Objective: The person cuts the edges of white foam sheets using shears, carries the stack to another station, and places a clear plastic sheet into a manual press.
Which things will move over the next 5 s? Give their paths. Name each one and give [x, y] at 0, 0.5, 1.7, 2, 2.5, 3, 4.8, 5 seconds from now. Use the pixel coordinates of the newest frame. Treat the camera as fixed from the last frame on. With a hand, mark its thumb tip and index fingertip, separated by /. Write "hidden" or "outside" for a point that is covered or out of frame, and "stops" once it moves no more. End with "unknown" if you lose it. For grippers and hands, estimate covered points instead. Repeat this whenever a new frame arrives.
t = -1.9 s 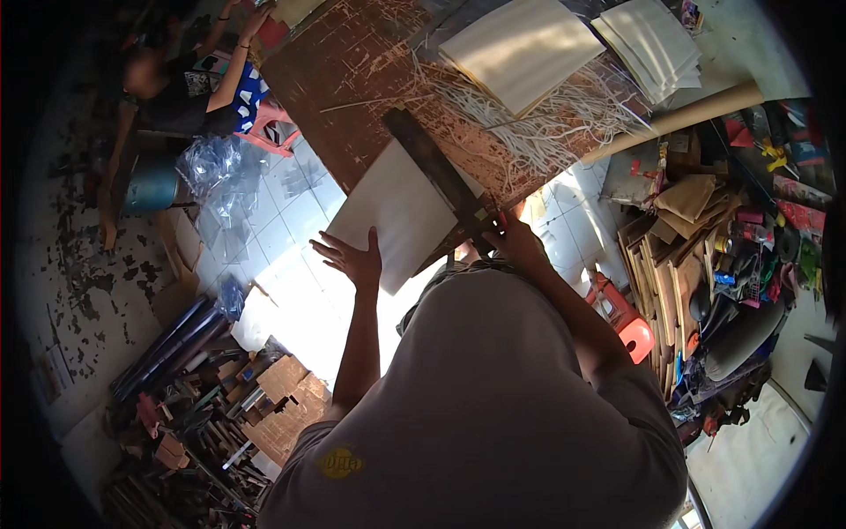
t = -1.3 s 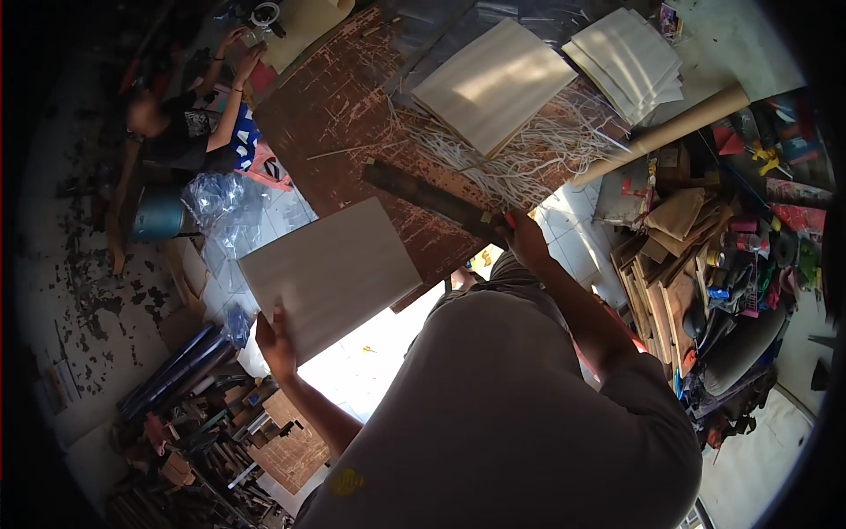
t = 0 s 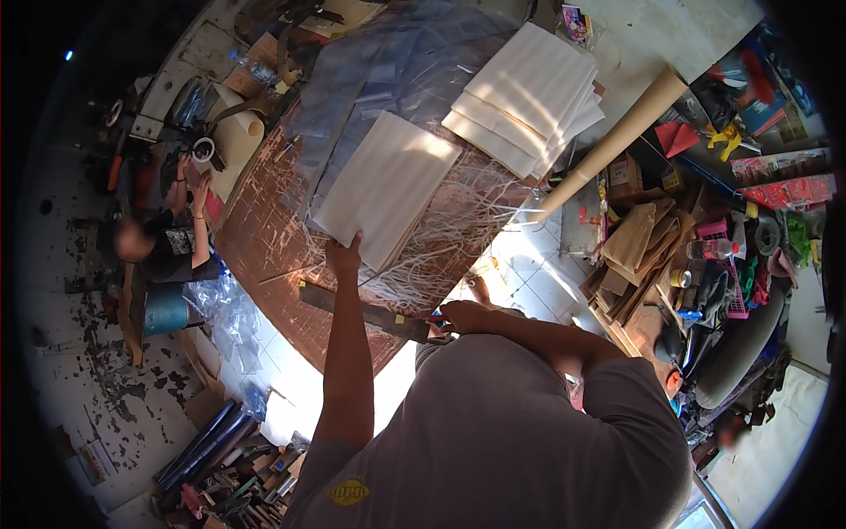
white foam sheet: [386, 189] [336, 252] [352, 349] [337, 349] [338, 351] stops
long dark metal ruler: [364, 311] [364, 311] [319, 347] [331, 343] [329, 339] [332, 335] [316, 341] [317, 341]
red utility knife: [436, 319] [437, 318] [409, 339] [412, 340] [416, 339] [421, 330] [333, 299] [334, 297]
left hand: [362, 232]/[338, 233] [280, 301]/[281, 291] [322, 388]/[329, 383] [327, 365]/[299, 360] [356, 330]/[326, 308] [362, 334]/[326, 309] [367, 338]/[320, 308] [369, 336]/[323, 305]
right hand: [440, 331]/[439, 318] [437, 331]/[437, 315] [400, 347]/[402, 328] [407, 348]/[409, 328] [405, 349]/[414, 338] [410, 346]/[419, 333] [327, 298]/[337, 295] [332, 300]/[342, 296]

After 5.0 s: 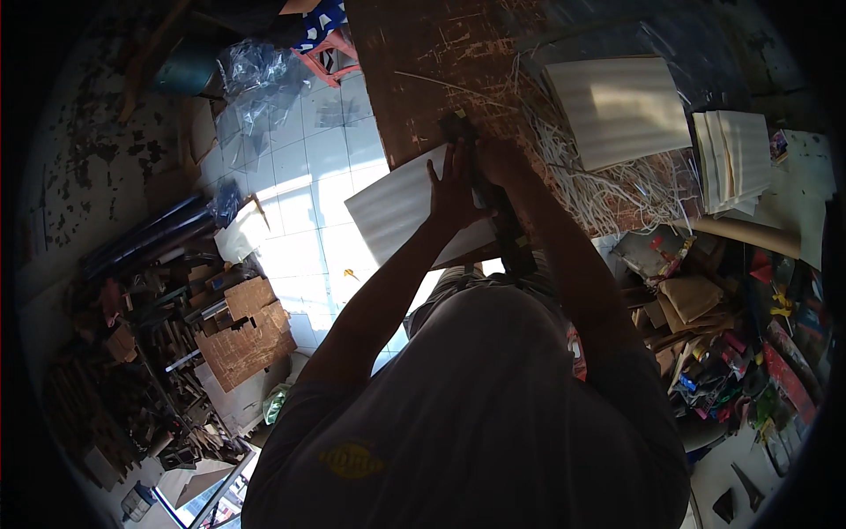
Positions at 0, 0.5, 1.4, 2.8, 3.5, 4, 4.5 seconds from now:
red utility knife: [480, 145] [529, 248] [487, 160] [504, 190] [551, 249] [515, 183] [482, 146]
right hand: [479, 147]/[486, 151] [531, 260]/[532, 248] [491, 156]/[496, 158] [502, 192]/[511, 191] [552, 265]/[552, 257] [514, 186]/[522, 195] [479, 143]/[489, 148]

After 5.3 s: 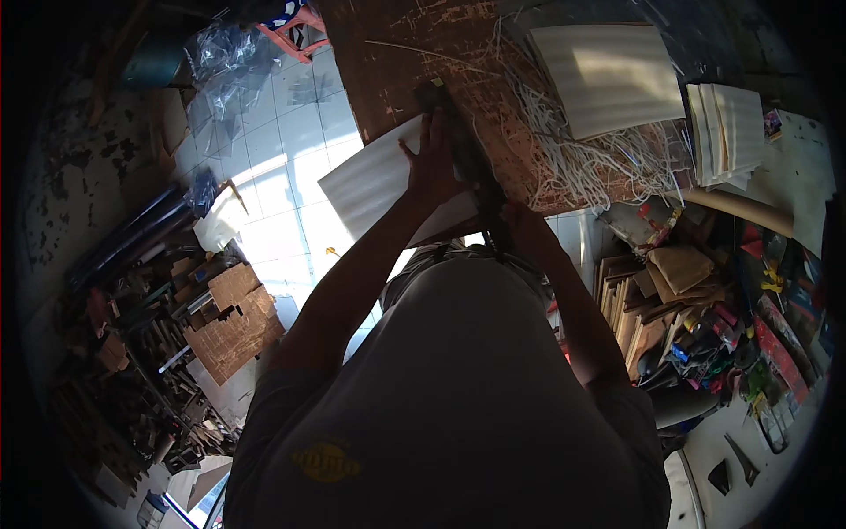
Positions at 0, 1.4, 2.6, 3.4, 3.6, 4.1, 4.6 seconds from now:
white foam sheet: [399, 183] [402, 173] [401, 169] [358, 189] [323, 189] [677, 74] [733, 134]
white foam sheet: [609, 78] [609, 78] [609, 78] [609, 78] [609, 78] [609, 78] [585, 69]
long dark metal ruler: [467, 157] [467, 166] [467, 168] [497, 148] [516, 139] stops
red utility knife: [506, 208] [511, 230] [511, 221] [552, 209] [557, 201] [539, 202] [537, 198]
left hand: [476, 188]/[444, 117] [484, 204]/[462, 131] [494, 195]/[462, 129] [284, 202]/[284, 194] [231, 210]/[236, 191] [669, 53]/[655, 48] [545, 74]/[500, 49]
right hand: [506, 213]/[512, 212] [513, 235]/[515, 232] [512, 223]/[512, 229] [538, 214]/[552, 209] [544, 205]/[558, 198] [531, 218]/[549, 196] [537, 225]/[547, 197]

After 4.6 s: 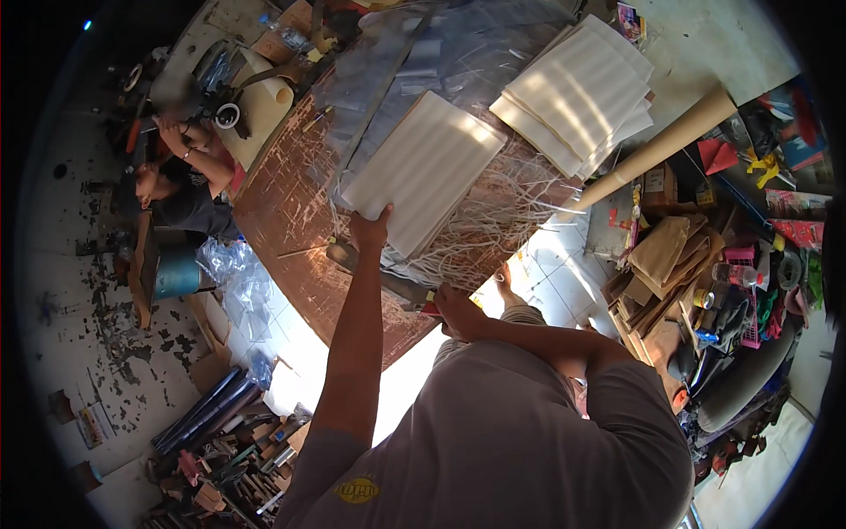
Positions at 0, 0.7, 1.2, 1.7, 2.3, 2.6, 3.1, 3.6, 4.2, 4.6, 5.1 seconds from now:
white foam sheet: [424, 172] [324, 295] [360, 328] [343, 340] stops
long dark metal ruler: [389, 279] [419, 288] [371, 300] [373, 300] [369, 305] stops
red utility knife: [431, 308] [455, 309] [427, 337] [422, 339] [421, 345] [419, 345] [422, 339] [363, 292] [350, 277] [404, 314] [428, 328]
left hand: [393, 206]/[360, 207] [269, 348]/[269, 337] [320, 366]/[319, 359] [351, 325]/[323, 310] unknown
right hand: [445, 328]/[439, 303] [453, 326]/[461, 303] [421, 350]/[427, 330] [419, 349]/[424, 324] [417, 356]/[426, 334] [414, 357]/[416, 334] [413, 349]/[425, 332] [359, 294]/[370, 288] [346, 280]/[360, 277] [400, 322]/[413, 317] [432, 337]/[435, 330]

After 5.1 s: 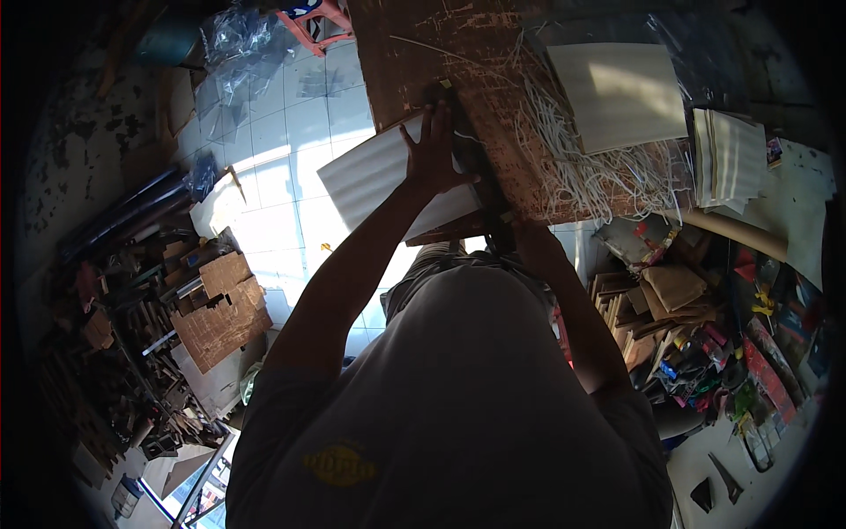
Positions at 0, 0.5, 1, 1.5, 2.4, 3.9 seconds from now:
long dark metal ruler: [473, 160] [474, 161] [470, 158] [472, 162] [474, 160] [516, 157]
red utility knife: [517, 222] [465, 109] [507, 197] [496, 135] [513, 204] [505, 199]
right hand: [518, 235]/[521, 229] [462, 108]/[469, 117] [510, 200]/[514, 202] [488, 136]/[499, 140] [516, 209]/[520, 203] [490, 201]/[504, 187]

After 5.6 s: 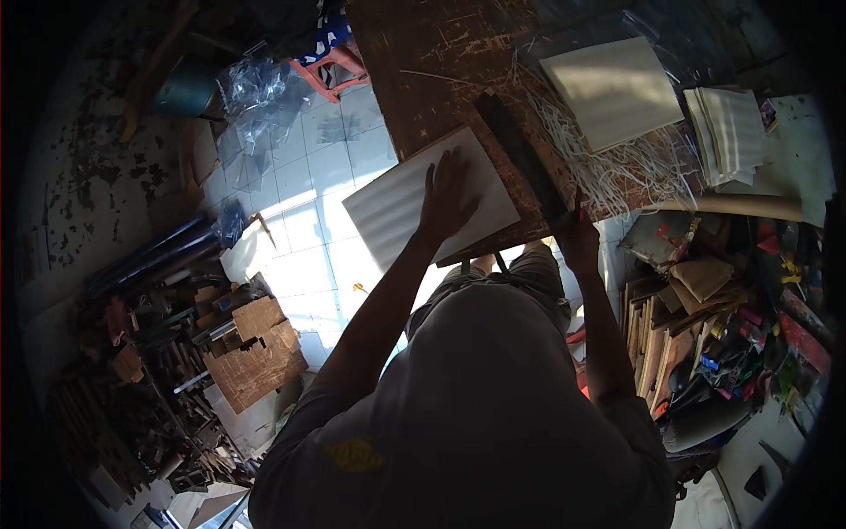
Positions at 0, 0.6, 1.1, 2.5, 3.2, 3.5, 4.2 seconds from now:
long dark metal ruler: [525, 160] [480, 177] [483, 177] [489, 183] stops
red utility knife: [572, 217] [528, 233] [531, 240] [478, 144] [535, 244] [530, 237] [533, 244]
left hand: [479, 200]/[467, 161] [484, 194]/[465, 149] [485, 194]/[467, 149] [496, 207]/[468, 142] [495, 209]/[463, 145] [496, 209]/[460, 145] [501, 215]/[460, 147]
right hand: [560, 217]/[569, 216] [513, 241]/[529, 231] [508, 257]/[527, 230] [473, 142]/[485, 150] [531, 247]/[536, 247] [530, 244]/[533, 241] [533, 250]/[539, 250]

